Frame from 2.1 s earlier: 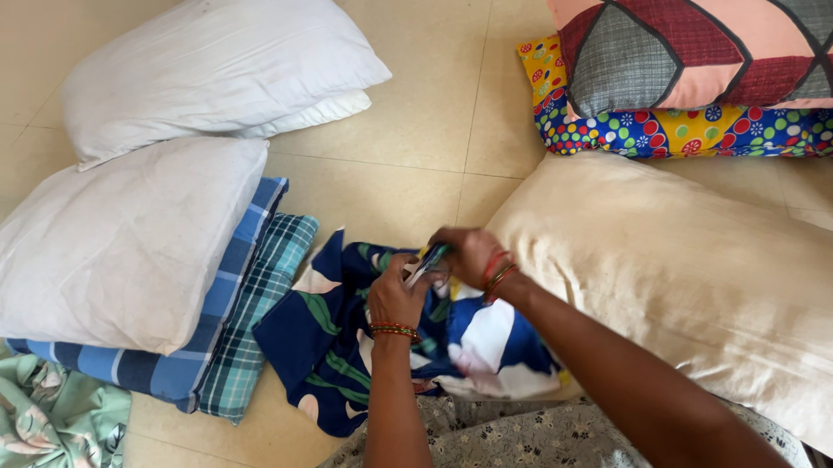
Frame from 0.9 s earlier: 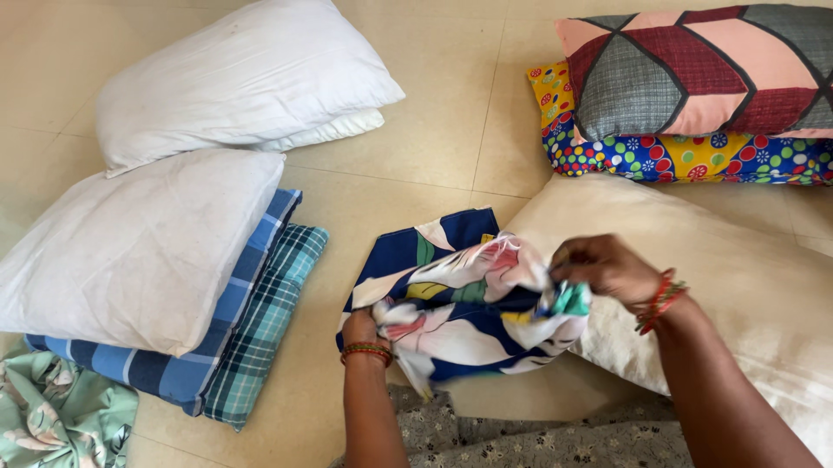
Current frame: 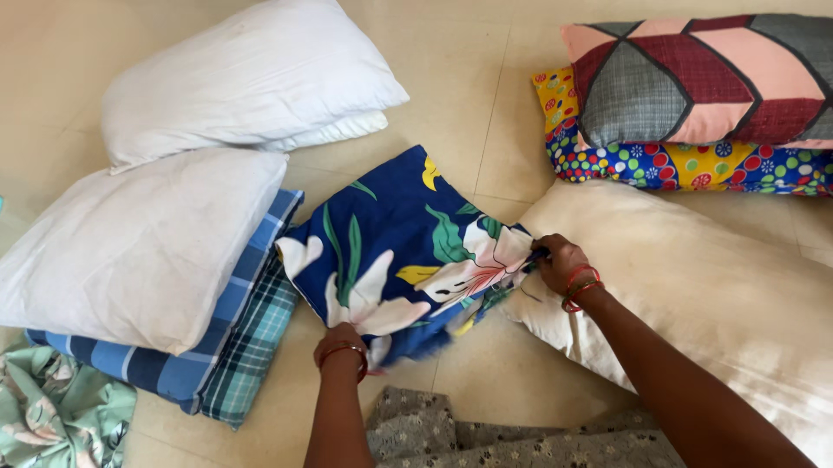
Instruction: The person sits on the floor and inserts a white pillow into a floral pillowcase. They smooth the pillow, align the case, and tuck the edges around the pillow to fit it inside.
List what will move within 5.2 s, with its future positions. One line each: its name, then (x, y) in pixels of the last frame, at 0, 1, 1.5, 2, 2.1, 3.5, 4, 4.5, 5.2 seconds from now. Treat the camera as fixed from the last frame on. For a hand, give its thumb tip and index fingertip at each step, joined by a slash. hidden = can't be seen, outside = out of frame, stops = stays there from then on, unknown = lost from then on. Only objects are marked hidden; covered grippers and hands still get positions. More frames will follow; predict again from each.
blue floral pillowcase: (397, 254) (384, 268) (411, 265) (424, 244) (423, 233) (547, 232) stops
cream white pillow: (690, 299) (713, 289) (684, 330) (688, 318) (679, 309) outside stops
yellow and blue dotted pillow: (696, 165) (696, 165) (696, 165) (696, 165) (696, 165) (696, 165) (697, 94) (690, 157) (659, 240)
pink, maroon and grey geometric pillow: (709, 81) (709, 81) (709, 81) (709, 81) (709, 81) (709, 81) (756, 26) (738, 163) (738, 163)
left hand: (352, 338)/(351, 336) (436, 345)/(445, 303) (453, 325)/(442, 306) (451, 321)/(450, 304) (450, 318)/(454, 300) (491, 299)/(482, 277) (495, 295)/(486, 266) (445, 251)/(446, 218) (494, 268)/(479, 248)
right hand: (539, 257)/(534, 241) (635, 271)/(630, 224) (564, 392)/(534, 335) (557, 268)/(566, 232) (563, 247)/(582, 219) (560, 204)/(581, 164) (717, 60)/(709, 48) (534, 1)/outside (669, 242)/(665, 149)

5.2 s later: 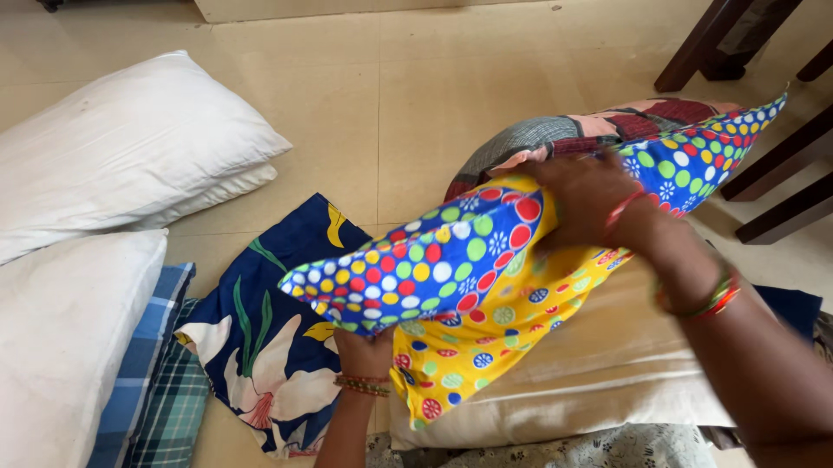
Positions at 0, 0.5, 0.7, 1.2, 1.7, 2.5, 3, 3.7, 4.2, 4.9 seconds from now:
yellow and blue dotted pillow: (527, 260) (431, 308) (456, 322) (480, 317) (469, 328) (471, 336) stops
pink, maroon and grey geometric pillow: (586, 137) (586, 137) (586, 137) (586, 137) (586, 137) (590, 129) (507, 226) (369, 209) (342, 195) (580, 142)
left hand: (398, 311)/(380, 295) (253, 347)/(226, 329) (252, 416)/(229, 391) (488, 333)/(490, 302) (576, 406)/(565, 307) (394, 354)/(348, 309) (350, 293)/(321, 284) (224, 317)/(230, 299) (159, 285)/(182, 275) (484, 138)/(448, 131)
right hand: (535, 260)/(515, 180) (480, 381)/(460, 338) (471, 413)/(459, 349) (563, 341)/(591, 294) (641, 308)/(643, 278) (582, 119)/(603, 84) (465, 266)/(463, 198) (524, 147)/(584, 75) (609, 22)/(599, 13) (627, 110)/(647, 95)

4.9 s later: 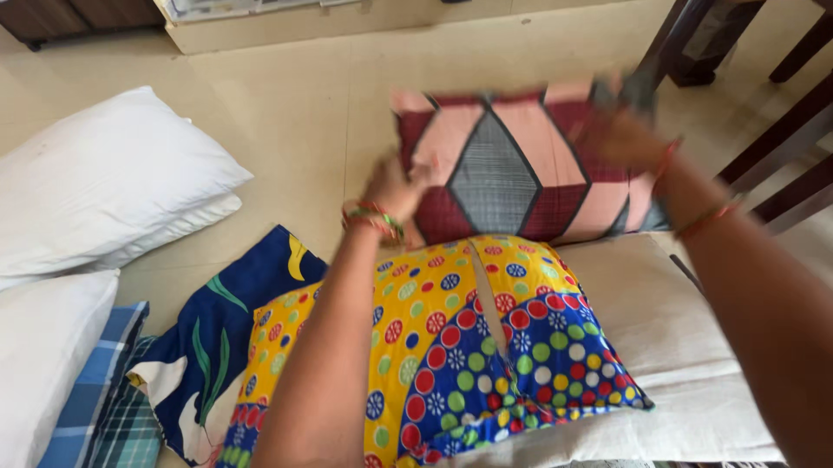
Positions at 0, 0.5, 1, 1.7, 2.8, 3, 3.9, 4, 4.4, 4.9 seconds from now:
blue floral pillowcase: (215, 338) (215, 338) (215, 338) (215, 338) (268, 382) (252, 383) (259, 353) (264, 350) (266, 349) (256, 334)
cream white pillow: (664, 338) (664, 338) (664, 338) (664, 338) (568, 321) (527, 382) (529, 369) (530, 371) (534, 380) (525, 370)
yellow and blue dotted pillow: (429, 351) (432, 353) (436, 224) (521, 165) stops
left hand: (432, 170)/(401, 163) (271, 379)/(249, 413) (220, 281)/(219, 296) (401, 308)/(382, 319) (332, 386)/(351, 390) (346, 380)/(363, 398) (352, 400)/(334, 363) (341, 392)/(313, 359) (348, 373)/(345, 363) (356, 292)/(348, 292)
right hand: (575, 129)/(595, 112) (527, 299)/(529, 290) (608, 166)/(611, 140) (482, 279)/(477, 241) (516, 327)/(487, 289) (466, 458)/(420, 414) (428, 310)/(454, 296) (437, 314)/(462, 299) (438, 332)/(457, 310) (429, 331)/(447, 306)

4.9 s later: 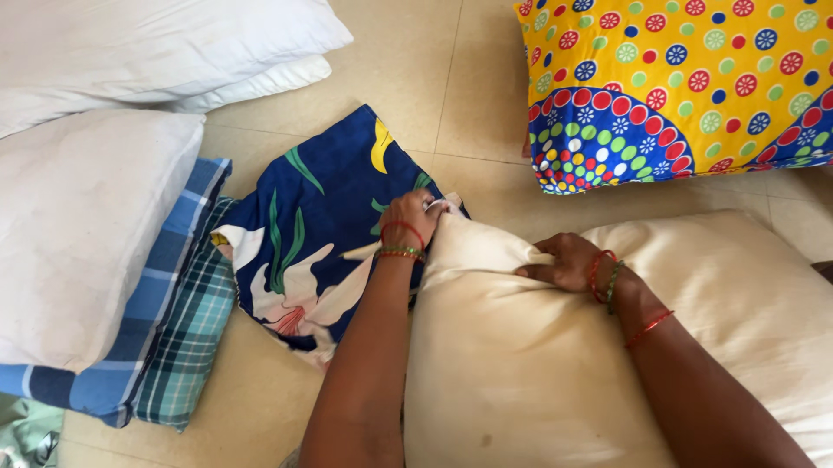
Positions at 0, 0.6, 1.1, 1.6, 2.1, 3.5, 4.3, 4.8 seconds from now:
blue floral pillowcase: (325, 227) (345, 228) (342, 239) (342, 253) (348, 235) (374, 211) (388, 242) (388, 242)
cream white pillow: (618, 344) (631, 345) (642, 354) (667, 365) (674, 359) (677, 275) (677, 275) (691, 311)
yellow and blue dotted pillow: (690, 85) (690, 85) (690, 85) (690, 85) (690, 85) (737, 46) (769, 12) (738, 53)
left hand: (441, 205)/(430, 202) (415, 270)/(418, 262) (387, 316)/(383, 302) (397, 312)/(391, 305) (408, 305)/(388, 320) (443, 188)/(424, 189) (556, 187)/(534, 153) (556, 254)/(529, 222)
right hand: (520, 273)/(540, 248) (539, 233)/(550, 210) (487, 464)/(446, 383) (471, 380)/(461, 356) (484, 305)/(475, 289) (650, 168)/(666, 109) (607, 138)/(649, 73) (578, 212)/(585, 200)

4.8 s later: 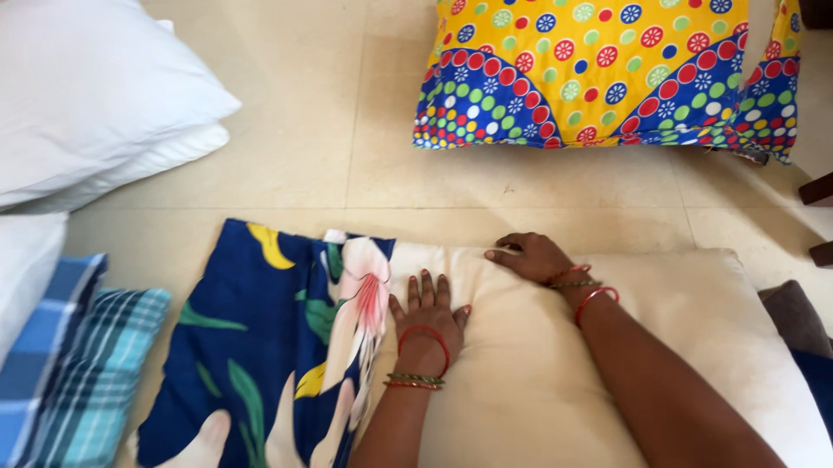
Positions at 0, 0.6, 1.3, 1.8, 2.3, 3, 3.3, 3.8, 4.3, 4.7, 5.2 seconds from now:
blue floral pillowcase: (267, 351) (232, 368) (234, 377) (244, 355) (250, 351) (241, 357) (258, 346) (253, 358) (243, 406) stops
cream white pillow: (586, 358) (555, 388) (538, 392) (553, 390) (561, 388) (554, 386) (559, 383) (584, 395) stops
left hand: (463, 306)/(437, 274) (368, 281)/(358, 266) (391, 265)/(389, 266) (445, 256)/(441, 256) (412, 252)/(394, 250) (435, 258)/(424, 255) (478, 272)/(471, 273) (417, 329)/(394, 289) outside/(391, 394) outside/(401, 385) outside/(355, 429)
right hand: (486, 258)/(498, 243) (419, 294)/(423, 263) (401, 304)/(402, 294) (431, 282)/(440, 276) (428, 285)/(434, 270) (416, 298)/(464, 237) (459, 278)/(459, 254) (495, 251)/(512, 260) (436, 339)/(446, 302) (425, 407)/(429, 341) outside/(418, 456)

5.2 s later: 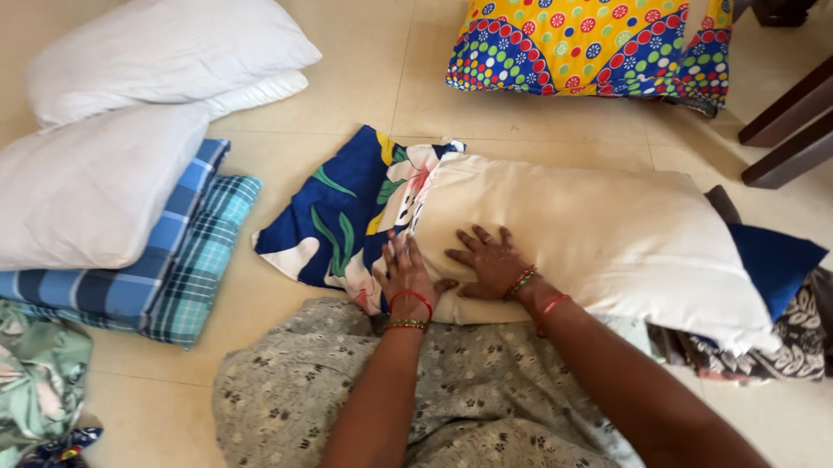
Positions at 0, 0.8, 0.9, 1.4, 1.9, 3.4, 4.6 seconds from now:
blue floral pillowcase: (351, 214) (351, 214) (351, 214) (351, 158) (359, 149) (378, 176) (326, 117)
cream white pillow: (579, 247) (567, 209) (568, 203) (558, 215) (557, 203) (570, 199) (529, 151)
left hand: (450, 283)/(407, 235) (405, 281)/(394, 268) (396, 276)/(384, 262) (390, 225)/(375, 215) (385, 219)/(378, 220) (437, 255)/(426, 251) (380, 183)/(363, 185)
right hand: (458, 296)/(449, 248) (426, 220)/(422, 190) (425, 215)/(423, 187) (429, 227)/(429, 192) (429, 237)/(415, 197) (466, 208)/(478, 206) (468, 123)/(462, 117)

